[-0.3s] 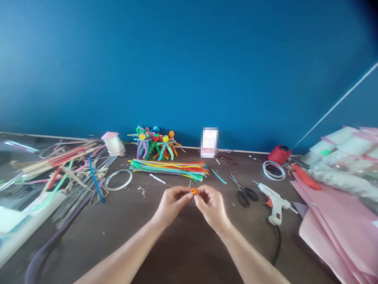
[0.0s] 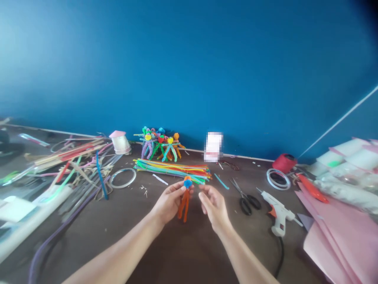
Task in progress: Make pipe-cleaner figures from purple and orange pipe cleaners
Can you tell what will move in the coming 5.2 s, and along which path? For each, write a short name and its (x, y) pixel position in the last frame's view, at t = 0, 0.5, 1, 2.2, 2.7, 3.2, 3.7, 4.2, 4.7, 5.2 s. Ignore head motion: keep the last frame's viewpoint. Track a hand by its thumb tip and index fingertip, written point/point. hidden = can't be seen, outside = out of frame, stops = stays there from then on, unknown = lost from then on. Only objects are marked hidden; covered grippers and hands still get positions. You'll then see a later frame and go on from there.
orange pipe-cleaner figure with blue head: (186, 195) (195, 196) (195, 198) (192, 199) stops
left hand: (188, 188)/(190, 183) (192, 195)/(189, 176) (195, 196)/(193, 182) (196, 201)/(197, 196) stops
right hand: (200, 193)/(198, 189) (189, 200)/(189, 203) (193, 198)/(192, 198) (202, 199)/(196, 191) stops

